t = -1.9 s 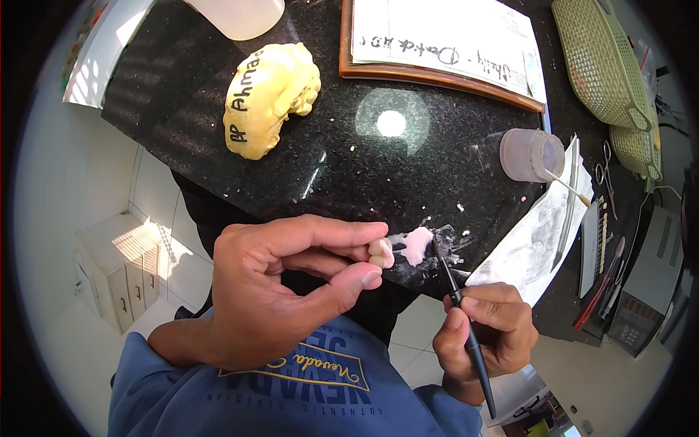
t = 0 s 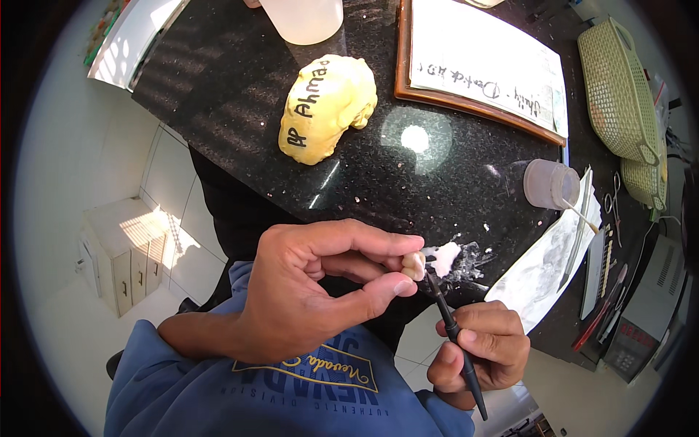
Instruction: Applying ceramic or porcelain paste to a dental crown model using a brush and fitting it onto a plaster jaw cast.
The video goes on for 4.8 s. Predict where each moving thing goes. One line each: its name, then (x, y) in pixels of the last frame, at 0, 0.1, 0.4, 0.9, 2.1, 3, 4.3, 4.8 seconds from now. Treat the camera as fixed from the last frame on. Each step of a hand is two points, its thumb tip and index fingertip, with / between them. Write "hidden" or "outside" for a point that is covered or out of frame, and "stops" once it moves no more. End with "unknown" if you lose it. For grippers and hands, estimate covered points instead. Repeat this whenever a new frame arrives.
black-handled brush: (457, 341) (456, 340) (456, 340) (458, 342) (458, 341) (480, 341) (460, 341) (461, 342)
right hand: (428, 336)/(462, 330) (429, 337)/(462, 331) (426, 337)/(462, 332) (427, 337)/(464, 334) (430, 336)/(463, 330) (462, 318)/(484, 320) (430, 334)/(466, 327) (432, 334)/(466, 329)

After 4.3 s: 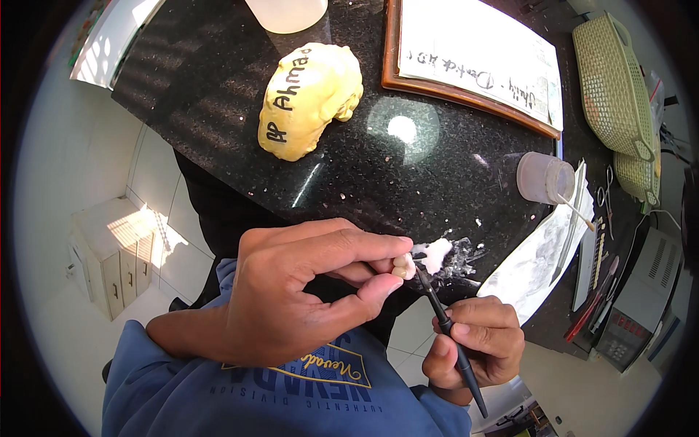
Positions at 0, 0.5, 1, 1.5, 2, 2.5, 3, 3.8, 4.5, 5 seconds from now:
black-handled brush: (452, 339) (454, 339) (451, 338) (453, 340) (453, 340) (473, 341) (470, 339) (446, 339) stops
right hand: (421, 331)/(458, 325) (423, 331)/(458, 326) (421, 330)/(454, 324) (423, 330)/(459, 328) (424, 331)/(460, 327) (450, 316)/(470, 309) (447, 314)/(469, 309) (416, 329)/(452, 326) stops

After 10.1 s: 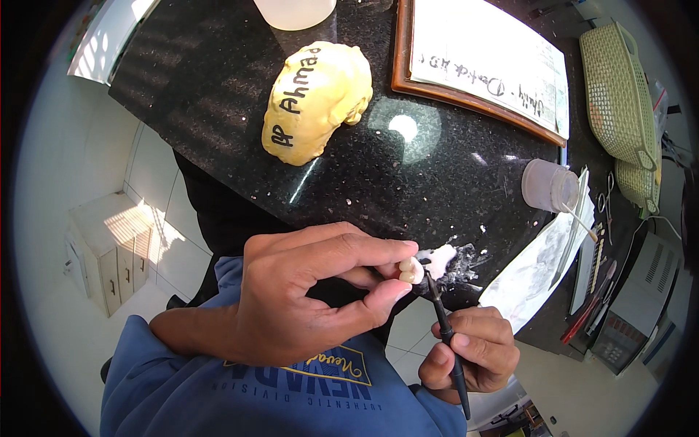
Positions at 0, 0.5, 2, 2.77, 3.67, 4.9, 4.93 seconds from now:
small tooth-colored dental crown: (411, 271) (403, 279) (512, 312) (520, 314) (365, 290) (399, 258) (398, 259)
black-handled brush: (449, 341) (523, 369) (527, 359) (528, 363) hidden (531, 344) (531, 353)
white paper tissue: (544, 263) (544, 263) (576, 268) (575, 272) (549, 263) stops
left hand: (390, 284)/(410, 243) (383, 290)/(410, 251) (495, 323)/(516, 291) (507, 330)/(522, 296) (349, 308)/(370, 261) (381, 274)/(398, 235) (382, 275)/(398, 237)
right hand: (419, 336)/(457, 337) (491, 363)/(518, 328) (517, 325)/(527, 312) (523, 337)/(524, 318) unknown

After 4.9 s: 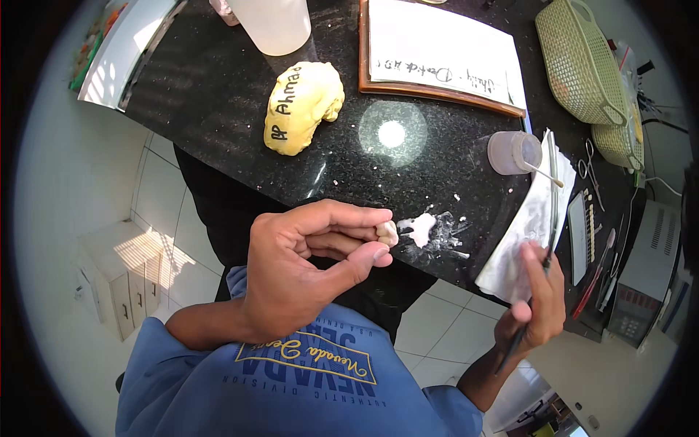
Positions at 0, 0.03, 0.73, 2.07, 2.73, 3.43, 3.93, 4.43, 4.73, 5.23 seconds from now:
small tooth-colored dental crown: (387, 234) (386, 234) (378, 253) (385, 247) (389, 246) (391, 248) (391, 248) (392, 248) (393, 248) (351, 255)
black-handled brush: (530, 306) (531, 314) (469, 302) (471, 311) (447, 311) (444, 311) (446, 310) (443, 311) (531, 309) hidden
left hand: (373, 249)/(383, 213) (373, 250)/(383, 215) (373, 268)/(364, 234) (377, 263)/(374, 232) (385, 264)/(383, 231) stops
right hand: (522, 322)/(530, 258) (532, 341)/(541, 263) (443, 282)/(466, 280) (450, 294)/(474, 288) (414, 301)/(446, 289) (411, 302)/(444, 291) (411, 302)/(445, 291) (408, 301)/(442, 292) (514, 311)/(552, 287) outside

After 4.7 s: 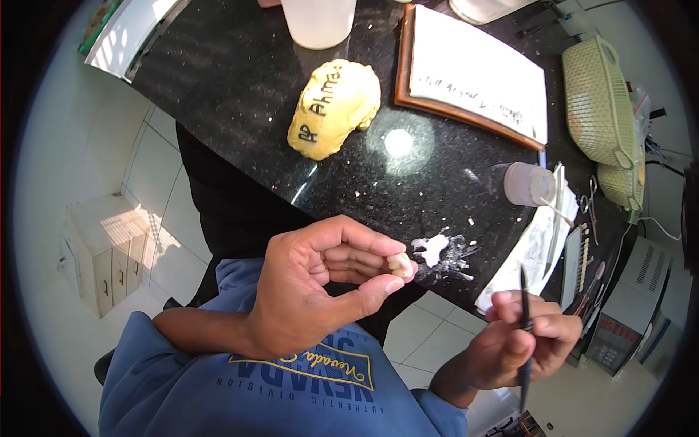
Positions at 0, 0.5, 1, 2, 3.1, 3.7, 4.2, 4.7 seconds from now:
small tooth-colored dental crown: (400, 264) (359, 268) (376, 255) (398, 233) stops
black-handled brush: (525, 333) hidden (648, 289) (452, 318) (448, 313) stops
left hand: (388, 283)/(394, 249) (352, 283)/(357, 254) (366, 270)/(377, 234) (384, 246)/(392, 217) (384, 255)/(392, 221) (384, 257)/(393, 221) unknown
right hand: (511, 334)/(545, 314) outside (646, 257)/(653, 260) (434, 316)/(462, 309) (435, 318)/(459, 310) stops

